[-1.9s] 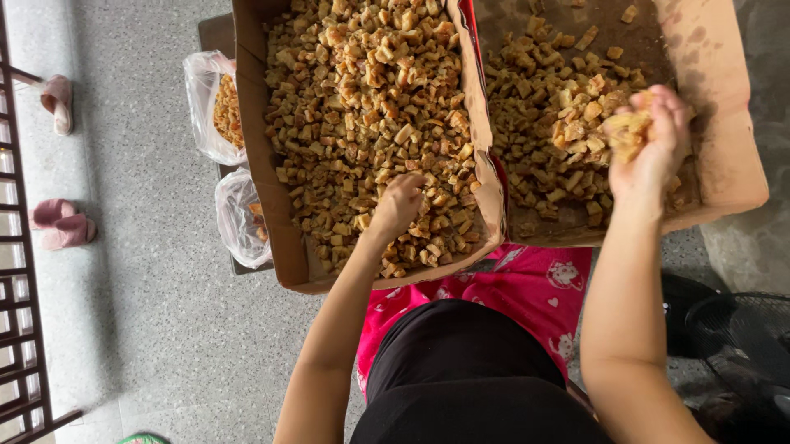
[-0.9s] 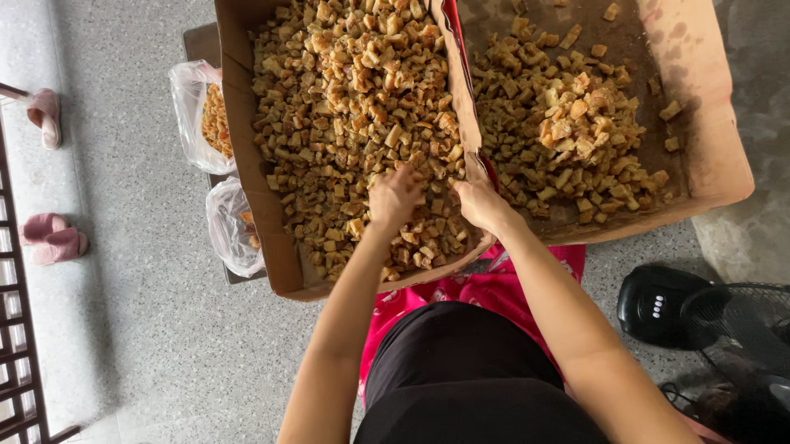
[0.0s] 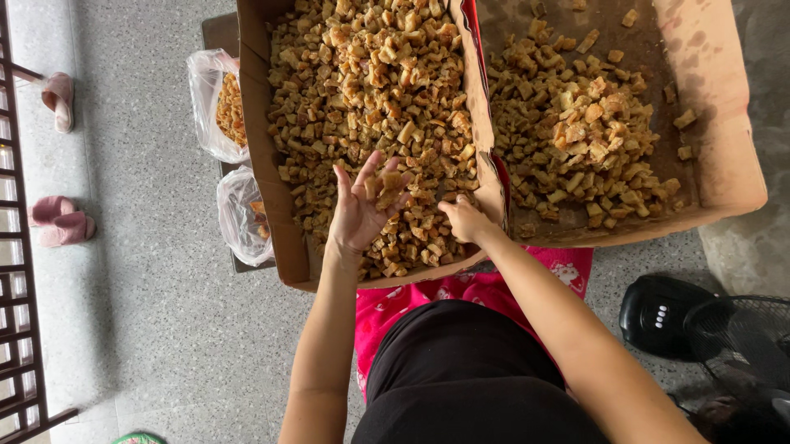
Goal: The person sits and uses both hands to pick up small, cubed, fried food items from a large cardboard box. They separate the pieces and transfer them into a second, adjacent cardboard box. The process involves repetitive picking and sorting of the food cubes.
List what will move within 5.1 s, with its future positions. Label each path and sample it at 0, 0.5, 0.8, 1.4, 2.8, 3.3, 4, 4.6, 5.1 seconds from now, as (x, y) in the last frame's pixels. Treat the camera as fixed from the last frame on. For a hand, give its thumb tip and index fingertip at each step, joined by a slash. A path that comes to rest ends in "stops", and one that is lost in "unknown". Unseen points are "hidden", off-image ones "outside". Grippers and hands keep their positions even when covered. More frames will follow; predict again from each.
handful of fried food cubes: (385, 189) (428, 184) (425, 188) (414, 195) (427, 192) (537, 147) hidden hidden hidden
handful of fried food cubes: hidden hidden hidden hidden hidden hidden hidden (437, 195) (418, 197)
left hand: (332, 168)/(377, 150) (381, 178)/(388, 166) (380, 176)/(389, 174) (408, 193)/(408, 178) (402, 170)/(409, 156) (373, 171)/(379, 194) (452, 206)/(465, 192) (428, 189)/(432, 161) (400, 183)/(405, 155)
right hand: (460, 223)/(442, 206) (449, 180)/(431, 160) (458, 155)/(423, 160) (420, 186)/(407, 191) (450, 161)/(412, 166) (556, 117)/(540, 130) (562, 140)/(562, 131) (462, 154)/(428, 164) (446, 158)/(409, 169)

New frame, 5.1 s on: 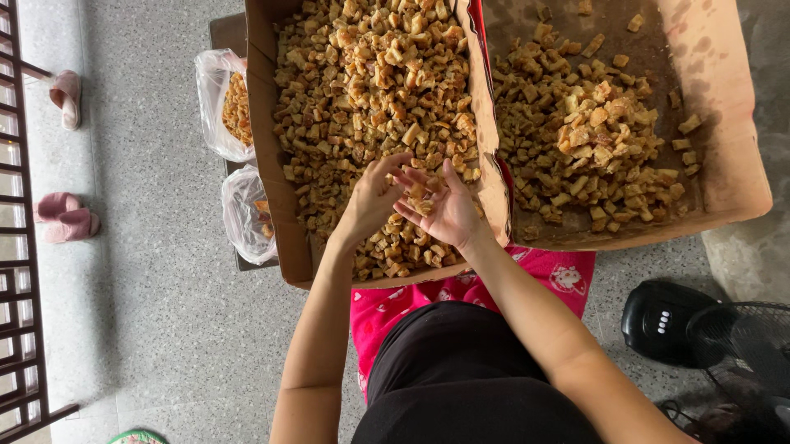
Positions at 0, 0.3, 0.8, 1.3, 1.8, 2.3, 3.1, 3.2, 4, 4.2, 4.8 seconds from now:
handful of fried food cubes: (421, 197) (428, 201) (426, 192) (421, 202) (423, 204) (428, 198) hidden hidden (425, 182) stops
left hand: (403, 184)/(409, 156) (416, 202)/(424, 185) (423, 209)/(414, 188) (412, 194)/(413, 184) (414, 187)/(418, 174) (417, 188)/(422, 178) (405, 179)/(416, 185) (400, 179)/(414, 190) (399, 173)/(414, 169) (406, 172)/(422, 162) (365, 181)/(361, 169)
right hand: (450, 159)/(412, 170) (438, 166)/(409, 168) (451, 161)/(414, 167) (429, 181)/(413, 181) (431, 178)/(416, 178) (439, 164)/(419, 192) (423, 180)/(415, 184) (417, 183)/(412, 186) (443, 155)/(418, 159) (447, 148)/(410, 153) (460, 151)/(423, 157)

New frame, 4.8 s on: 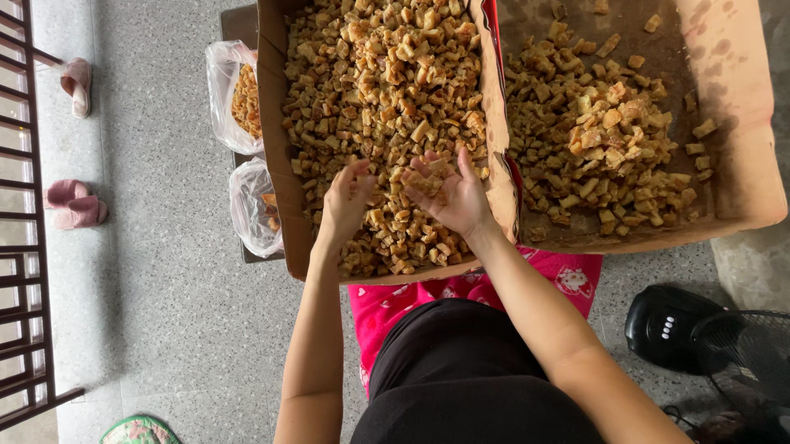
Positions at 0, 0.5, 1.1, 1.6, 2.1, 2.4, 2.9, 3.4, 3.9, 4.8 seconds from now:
handful of fried food cubes: (431, 181) (456, 180) (425, 197) (471, 179) (448, 184) (438, 190) (444, 190) (479, 176) (456, 181) (440, 197)
left hand: (371, 176)/(367, 163) (394, 205)/(402, 202) (407, 189)/(416, 169) (426, 229)/(442, 214) (403, 190)/(409, 185) (413, 179)/(420, 153) (406, 177)/(419, 151) (447, 261)/(458, 236) (367, 165)/(374, 150) (429, 175)/(430, 158)
right hand: (467, 148)/(430, 153) (477, 156)/(460, 158) (448, 162)/(414, 171) (485, 150)/(468, 152) (476, 153)/(443, 156) (464, 156)/(429, 159) (469, 158)/(438, 159) (498, 148)/(478, 148) (488, 149)/(454, 149) (456, 157)/(423, 161)

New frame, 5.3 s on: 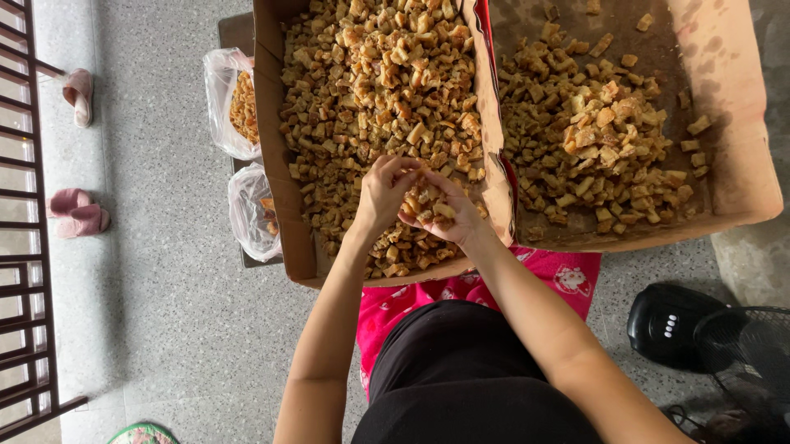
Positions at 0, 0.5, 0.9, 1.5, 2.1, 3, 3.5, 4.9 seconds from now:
handful of fried food cubes: (427, 202) (439, 196) (429, 206) (440, 192) (445, 188) hidden hidden hidden
left hand: (414, 173)/(415, 166) (425, 193)/(427, 185) (415, 179)/(412, 176) (436, 204)/(437, 183) (421, 185)/(429, 166) (409, 240)/(381, 200) (404, 236)/(378, 203) (548, 149)/(561, 129)
right hand: (430, 171)/(416, 173) (439, 162)/(426, 165) (428, 170)/(403, 180) (446, 158)/(428, 157) (464, 159)/(434, 151) (674, 24)/(701, 33) (554, 157)/(619, 99) (537, 134)/(585, 90)

